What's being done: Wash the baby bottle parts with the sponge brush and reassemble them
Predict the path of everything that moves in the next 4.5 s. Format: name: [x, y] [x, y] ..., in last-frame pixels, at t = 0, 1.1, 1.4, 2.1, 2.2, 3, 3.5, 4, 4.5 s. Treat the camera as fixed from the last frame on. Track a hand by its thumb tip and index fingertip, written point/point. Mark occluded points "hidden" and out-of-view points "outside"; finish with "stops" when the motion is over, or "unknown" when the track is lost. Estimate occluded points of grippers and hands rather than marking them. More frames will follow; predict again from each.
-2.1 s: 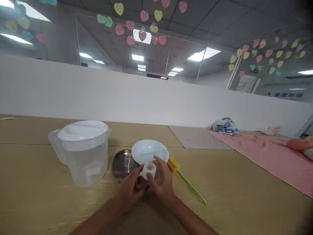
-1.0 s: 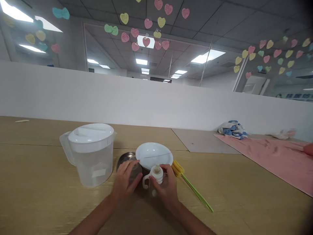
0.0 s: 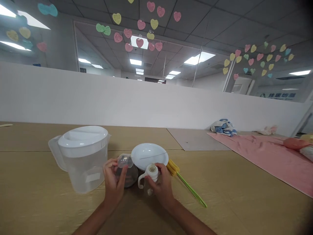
clear dome bottle cap: [125, 162] [145, 169] [152, 167] [150, 167] [150, 167] [150, 166] [153, 166] [158, 166] [166, 166]
white screw collar ring: [152, 171] [146, 173] [151, 172] [150, 173] [150, 173] [150, 172] [151, 172] stops
left hand: [125, 168]/[119, 166] [140, 184]/[143, 174] [141, 187]/[146, 168] [143, 186]/[145, 167] [142, 186]/[145, 167] [141, 187]/[145, 169] [140, 194]/[144, 169] [140, 194]/[145, 169] [142, 195]/[147, 170]
right hand: [147, 176]/[153, 166] [147, 181]/[149, 165] [153, 176]/[156, 163] [153, 176]/[154, 162] [153, 176]/[154, 163] [152, 176]/[153, 163] [151, 174]/[156, 160] [154, 174]/[160, 159] [160, 172]/[169, 159]

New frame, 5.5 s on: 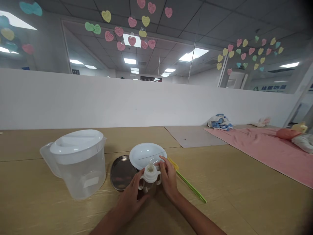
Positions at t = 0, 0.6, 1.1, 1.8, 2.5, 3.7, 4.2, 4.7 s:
clear dome bottle cap: [156, 162] hidden hidden [144, 161] stops
white screw collar ring: [151, 172] [151, 173] [152, 175] [152, 174] [154, 170] [179, 156] [168, 159] [163, 159]
clear silicone nipple: [151, 168] [151, 170] [152, 172] [152, 171] [155, 166] [182, 159] [169, 161] [166, 157]
right hand: [162, 162]/[159, 157] [149, 179]/[153, 169] [153, 179]/[152, 171] [162, 167]/[158, 161] [151, 179]/[154, 163] [172, 154]/[184, 155] [162, 159]/[168, 158] [159, 162]/[163, 156]

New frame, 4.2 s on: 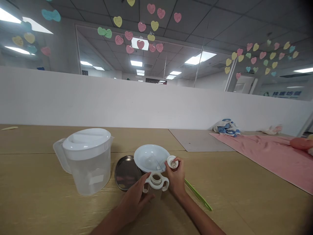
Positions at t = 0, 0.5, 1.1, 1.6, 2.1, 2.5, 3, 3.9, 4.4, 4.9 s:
clear silicone nipple: [174, 164] [170, 160] [173, 160] [177, 156] [172, 157] [170, 159] [172, 161] hidden hidden hidden
right hand: [167, 162]/[173, 161] [163, 164]/[168, 159] [165, 164]/[169, 159] [170, 159]/[172, 158] [166, 162]/[168, 159] [164, 164]/[168, 157] [165, 163]/[169, 163] [166, 162]/[166, 157] [165, 162]/[170, 160] [165, 162]/[167, 153]

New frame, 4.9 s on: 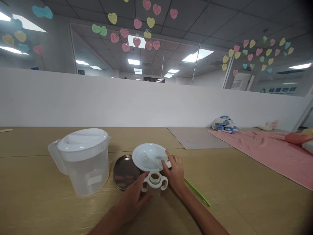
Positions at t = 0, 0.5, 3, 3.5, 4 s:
clear plastic pitcher with white lid: [85, 161] [85, 161] hidden hidden [112, 145]
white screw collar ring: [167, 163] [165, 161] [158, 160] stops

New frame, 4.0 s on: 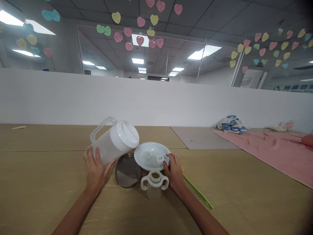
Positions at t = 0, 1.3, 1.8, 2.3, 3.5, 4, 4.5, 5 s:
clear plastic pitcher with white lid: [114, 143] [117, 145] [108, 142] [125, 148] [101, 140] [98, 145] [100, 145] [102, 146]
left hand: [114, 160]/[98, 148] [115, 160]/[106, 148] [112, 163]/[99, 151] [117, 165]/[102, 151] [110, 156]/[85, 149] [106, 157]/[84, 151] unknown
right hand: [165, 161]/[165, 156] [165, 162]/[165, 156] [165, 162]/[165, 156] [165, 161]/[165, 156] [165, 161]/[165, 157] [165, 162]/[165, 156] [166, 162]/[165, 156] [181, 165]/[181, 159]

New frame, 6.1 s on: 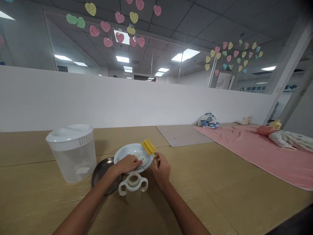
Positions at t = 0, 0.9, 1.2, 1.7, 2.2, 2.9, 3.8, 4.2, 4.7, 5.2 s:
clear dome bottle cap: [130, 162] [130, 162] [130, 162] [130, 162] [130, 162] hidden hidden hidden [130, 146] [132, 143]
clear silicone nipple: hidden [138, 147] [142, 141] [138, 141] [138, 144] [134, 139] [141, 170] [137, 175] stops
left hand: [144, 161]/[133, 169] [139, 151]/[141, 148] [143, 145]/[143, 143] [140, 143]/[138, 142] [141, 144]/[141, 144] [133, 139]/[132, 146] [139, 175]/[135, 174] [131, 153]/[134, 154] [137, 149]/[137, 150] [136, 144]/[133, 138]
right hand: [157, 159]/[154, 154] [154, 161]/[151, 153] [153, 160]/[149, 155] [153, 160]/[150, 154] [155, 155]/[152, 150] [159, 156]/[158, 150] [157, 157]/[155, 151] [158, 159]/[158, 148] [158, 157]/[155, 148] [157, 161]/[149, 154]

